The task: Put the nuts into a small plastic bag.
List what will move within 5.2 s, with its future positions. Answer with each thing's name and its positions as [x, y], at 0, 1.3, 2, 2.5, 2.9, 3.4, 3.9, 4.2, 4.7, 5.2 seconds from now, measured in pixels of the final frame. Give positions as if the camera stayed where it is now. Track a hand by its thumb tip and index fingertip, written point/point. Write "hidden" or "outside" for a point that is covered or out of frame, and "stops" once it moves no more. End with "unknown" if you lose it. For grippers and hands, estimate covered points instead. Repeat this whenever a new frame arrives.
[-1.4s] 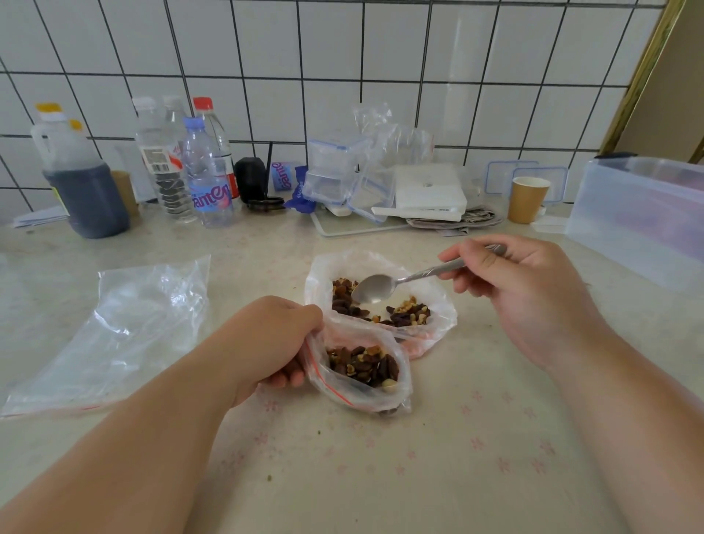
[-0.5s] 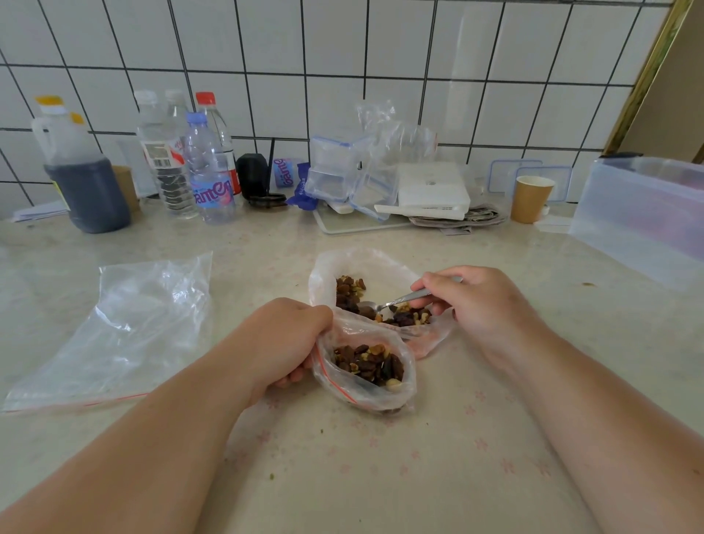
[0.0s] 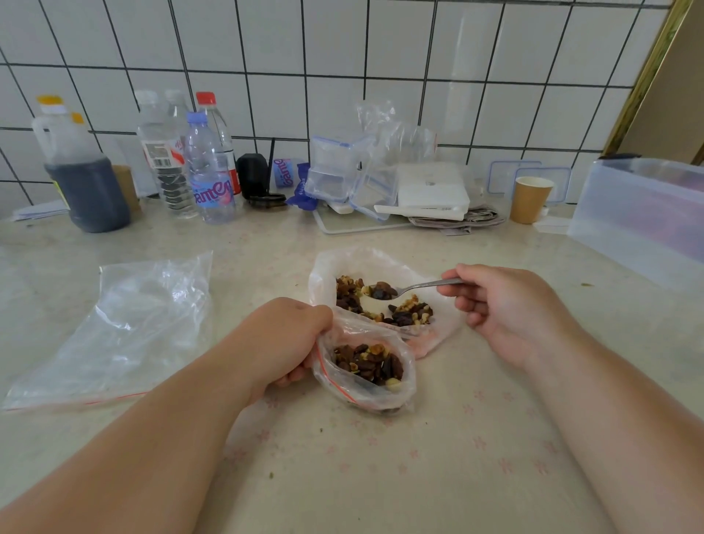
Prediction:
metal spoon: [420, 286] [420, 310] [414, 294] stops
clear zip bag with red seal: [366, 364] [363, 362] [379, 338] [382, 341] [382, 336] [378, 338] [377, 334] [379, 338] [379, 329] [383, 332]
left hand: [323, 323]/[318, 342] [319, 326]/[322, 347] [325, 310]/[347, 315] [330, 297]/[339, 316] [349, 312]/[344, 319] [316, 320]/[320, 325] [332, 315]/[351, 329] [363, 301]/[360, 327] [334, 287]/[336, 312] [365, 324]/[346, 315]
right hand: [453, 272]/[441, 278] [452, 313]/[440, 309] [430, 292]/[428, 294] [402, 310]/[423, 352] [407, 326]/[414, 331] [426, 326]/[418, 303] [404, 294]/[417, 318] [414, 322]/[419, 312] [411, 301]/[411, 309] [418, 323]/[421, 311]

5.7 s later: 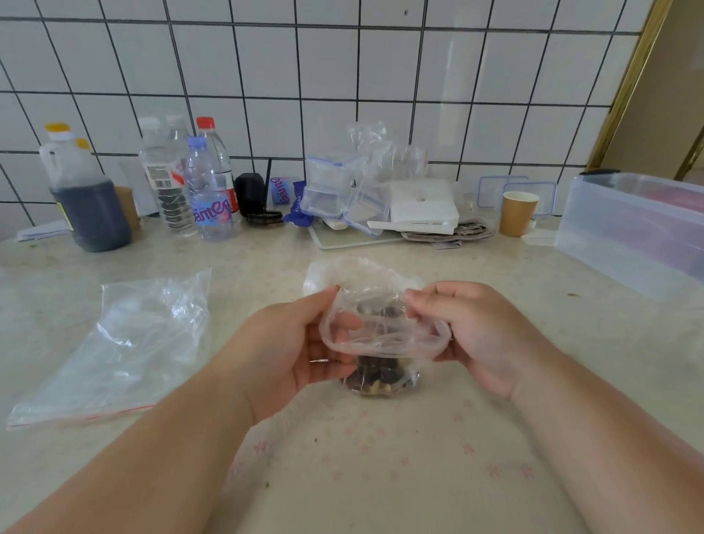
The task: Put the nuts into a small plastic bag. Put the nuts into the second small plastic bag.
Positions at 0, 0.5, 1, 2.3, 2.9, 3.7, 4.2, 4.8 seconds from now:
clear zip bag with red seal: [382, 345] [378, 345] [383, 335] [382, 338] [395, 293] [493, 236] [479, 246] [479, 244]
left hand: [344, 294]/[360, 328] [335, 320]/[333, 323] [352, 311]/[339, 318] [347, 283]/[326, 291] [348, 184]/[349, 179] [448, 169]/[446, 167] [416, 193]/[419, 185] [203, 299]/[206, 284]
right hand: [397, 299]/[405, 318] [412, 304]/[429, 318] [415, 296]/[425, 287] [431, 274]/[429, 272] [494, 203]/[481, 207] [583, 162]/[548, 154] [560, 180]/[557, 156] [299, 313]/[286, 305]

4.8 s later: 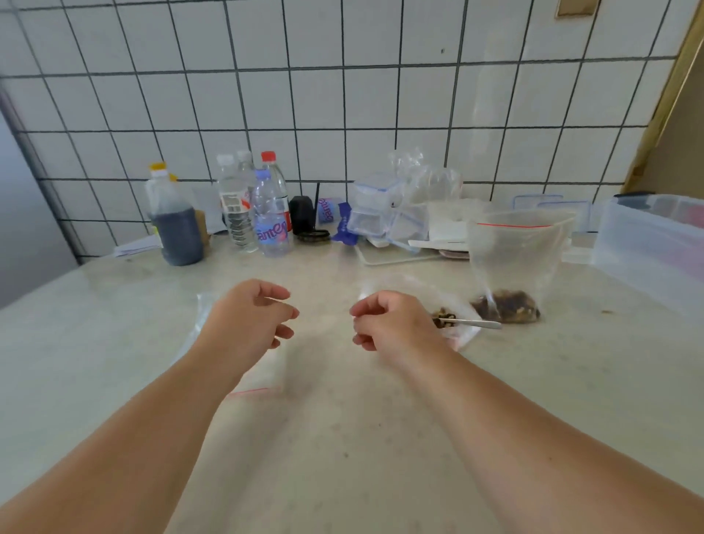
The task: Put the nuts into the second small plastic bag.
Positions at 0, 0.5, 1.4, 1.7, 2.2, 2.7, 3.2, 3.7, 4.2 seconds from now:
clear zip bag with red seal: [244, 369] [231, 342] [398, 283] [398, 294] [405, 301] [415, 300] [416, 312] [420, 323] [420, 322]
left hand: [284, 309]/[287, 297] [253, 395]/[247, 369] [382, 315]/[403, 306] [388, 328]/[400, 328] [388, 340]/[405, 340] [399, 330]/[406, 333] [381, 317]/[384, 324] [386, 317]/[391, 311] [411, 344]/[400, 323]
right hand: [361, 322]/[351, 316] [257, 394]/[262, 384] [429, 316]/[422, 316] [440, 324]/[440, 325] [435, 311]/[446, 337] [433, 335]/[455, 344] [449, 332]/[456, 327] [458, 326]/[446, 317] [435, 336]/[440, 335]

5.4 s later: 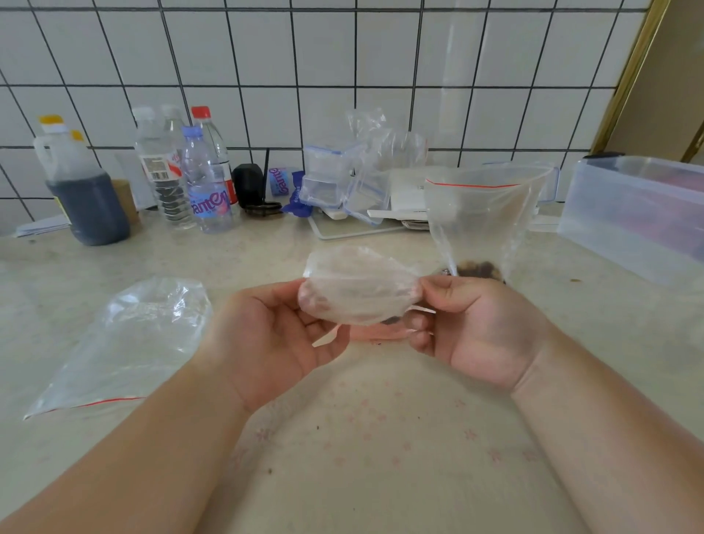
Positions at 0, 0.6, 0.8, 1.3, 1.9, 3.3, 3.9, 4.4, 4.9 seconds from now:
metal spoon: hidden hidden hidden hidden hidden [400, 296] [400, 296] [406, 295] [403, 281]
clear zip bag with red seal: [360, 297] [371, 298] [375, 293] [363, 296] [373, 308] [361, 367] [351, 352] [343, 352] [347, 348]
left hand: [315, 291]/[330, 285] [327, 303]/[315, 304] [345, 298]/[337, 299] [310, 294]/[323, 289] [351, 300]/[333, 322] [343, 332]/[320, 365] [330, 321]/[318, 335] [319, 321]/[304, 333] [319, 320]/[310, 330]
right hand: [414, 291]/[413, 297] [411, 289]/[430, 302] [424, 289]/[432, 275] [419, 296]/[416, 292] [392, 284]/[393, 314] [375, 343]/[376, 325] [376, 315]/[379, 322] [452, 309]/[428, 282] [420, 273]/[415, 277]

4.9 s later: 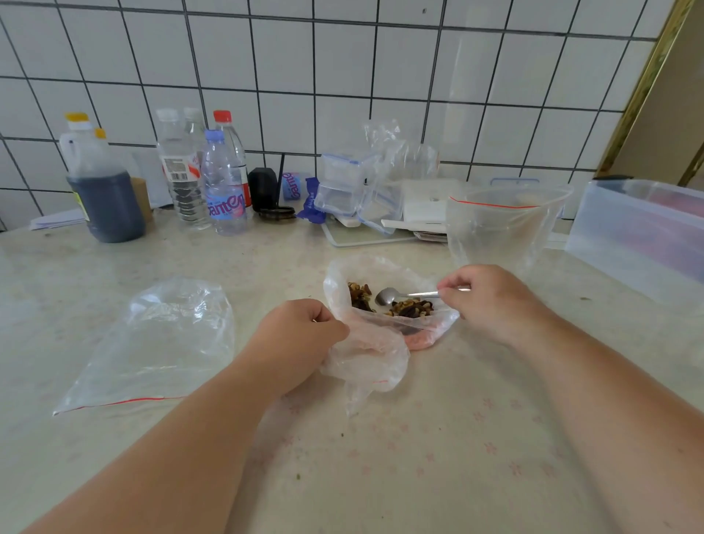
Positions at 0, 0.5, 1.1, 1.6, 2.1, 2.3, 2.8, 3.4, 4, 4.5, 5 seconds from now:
metal spoon: [422, 294] [420, 286] [443, 294] [431, 297] [426, 290] [420, 299] [405, 329] [423, 286] [418, 304] [427, 293] [400, 328]
right hand: [439, 287]/[434, 290] [433, 273]/[430, 277] [469, 265]/[456, 280] [443, 282]/[435, 288] [457, 276]/[448, 281] [447, 274]/[440, 283] [421, 299]/[410, 311] [446, 274]/[429, 277] [438, 293]/[425, 297] [459, 280]/[447, 285] [413, 297]/[404, 318]

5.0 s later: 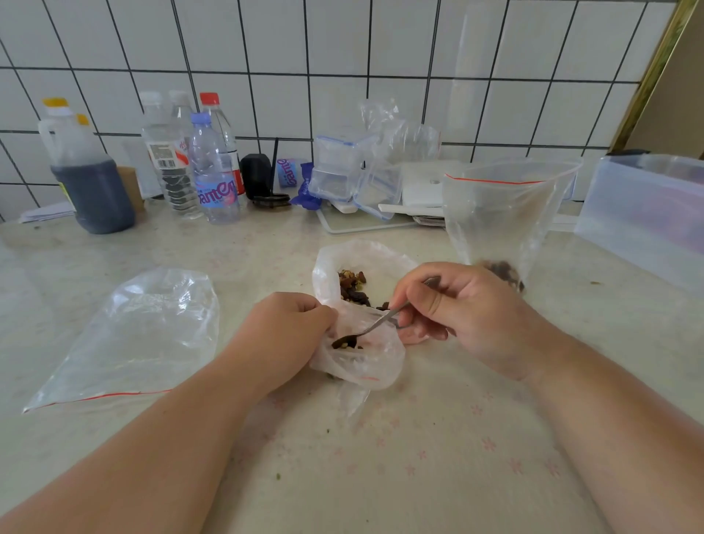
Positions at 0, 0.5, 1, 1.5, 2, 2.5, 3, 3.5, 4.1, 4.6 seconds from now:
metal spoon: [388, 316] [423, 269] [413, 285] [407, 294] [423, 279] [394, 320] [439, 265] [430, 276] [400, 296] [413, 287]
left hand: [326, 313]/[314, 334] [326, 313]/[314, 337] [328, 315]/[316, 339] [328, 315]/[317, 342] [328, 314]/[315, 340] [326, 315]/[311, 334] [310, 277]/[310, 306] [313, 303]/[311, 320] [316, 293]/[297, 324] [308, 299]/[300, 322]
right hand: [403, 282]/[393, 304] [466, 253]/[445, 258] [441, 264]/[423, 274] [430, 279]/[415, 285] [460, 266]/[446, 270] [410, 282]/[398, 306] [477, 240]/[457, 251] [456, 260]/[438, 264] [422, 287]/[406, 289] [447, 273]/[433, 278]

